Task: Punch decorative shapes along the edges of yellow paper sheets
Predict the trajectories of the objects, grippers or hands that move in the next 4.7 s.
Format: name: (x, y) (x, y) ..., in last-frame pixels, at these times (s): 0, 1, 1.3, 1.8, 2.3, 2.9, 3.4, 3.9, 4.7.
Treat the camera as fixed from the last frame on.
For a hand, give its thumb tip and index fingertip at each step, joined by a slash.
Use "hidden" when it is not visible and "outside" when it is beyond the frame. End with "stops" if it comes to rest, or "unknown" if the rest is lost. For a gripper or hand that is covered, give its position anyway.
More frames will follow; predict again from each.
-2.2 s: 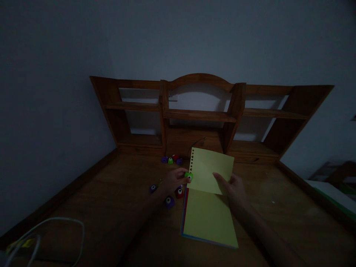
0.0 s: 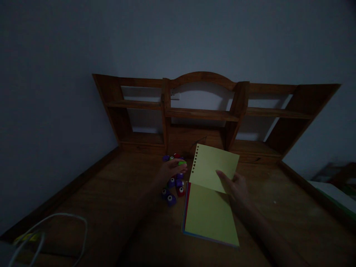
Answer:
green craft punch: (182, 164) (177, 161) (178, 160) (187, 170) (189, 170) (189, 171) (190, 171) (192, 175) (191, 176)
left hand: (185, 166)/(186, 163) (174, 156)/(179, 157) (176, 158)/(180, 159) (187, 172)/(189, 168) (188, 171)/(190, 169) (189, 172)/(191, 169) (187, 173)/(188, 168) (191, 176)/(193, 174) (195, 180)/(194, 176)

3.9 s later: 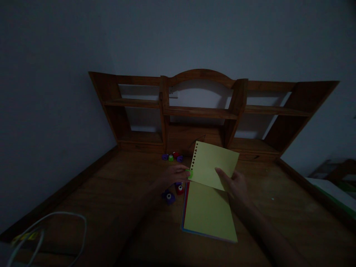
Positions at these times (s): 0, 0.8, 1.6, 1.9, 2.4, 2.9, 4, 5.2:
green craft punch: (190, 173) (189, 174) (190, 175) (189, 173) (189, 172) (186, 168) hidden (164, 173)
left hand: (189, 174)/(191, 172) (194, 178)/(192, 174) (196, 177)/(194, 174) (194, 176)/(192, 174) (193, 174)/(192, 172) (187, 169)/(188, 167) unknown

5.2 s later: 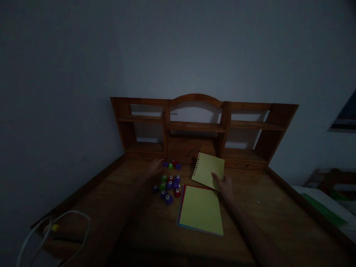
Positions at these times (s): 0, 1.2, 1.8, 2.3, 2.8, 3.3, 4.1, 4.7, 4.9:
purple craft punch: (165, 164) (170, 160) (179, 166) (183, 171) (183, 173) (183, 173) (183, 175) (185, 177) (185, 179)
left hand: (167, 167)/(166, 162) (168, 156)/(173, 158) (179, 168)/(181, 164) (184, 175)/(186, 168) (184, 176)/(186, 172) (184, 174)/(185, 172) (184, 177)/(185, 173) (185, 182)/(188, 177) (186, 183)/(187, 180)
right hand: (214, 173)/(215, 175) (211, 173)/(210, 175) (209, 174)/(208, 177) (209, 175)/(208, 177) (211, 175)/(211, 176) (211, 175)/(211, 176) (211, 174)/(212, 176) (210, 175)/(209, 177) (209, 175)/(209, 177)

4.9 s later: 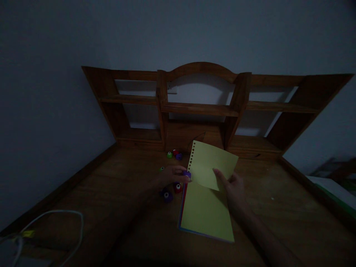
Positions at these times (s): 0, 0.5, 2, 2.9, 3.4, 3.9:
purple craft punch: (187, 175) (187, 176) (187, 175) (168, 155) hidden hidden
left hand: (188, 180)/(190, 175) (190, 181)/(192, 178) (191, 180)/(190, 176) (170, 154)/(171, 154) (163, 160)/(162, 160) (163, 159)/(162, 160)

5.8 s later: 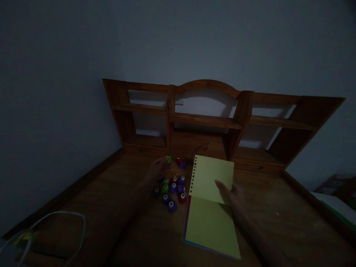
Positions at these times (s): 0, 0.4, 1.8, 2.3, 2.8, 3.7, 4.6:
yellow paper sheet with punched edge: (211, 179) (208, 188) (212, 168) (214, 164) (217, 165) (209, 168) (209, 169)
green craft punch: (169, 159) (166, 170) (172, 170) (179, 169) (186, 176) (189, 185) (190, 186)
left hand: (168, 157)/(170, 160) (175, 167)/(176, 169) (173, 161)/(181, 166) (181, 169)/(183, 164) (187, 179)/(187, 175) (190, 191)/(192, 185) (192, 191)/(193, 186)
right hand: (219, 182)/(216, 185) (216, 186)/(214, 185) (215, 183)/(213, 197) (217, 178)/(214, 186) (221, 180)/(216, 188) (215, 184)/(212, 195) (213, 183)/(211, 195)

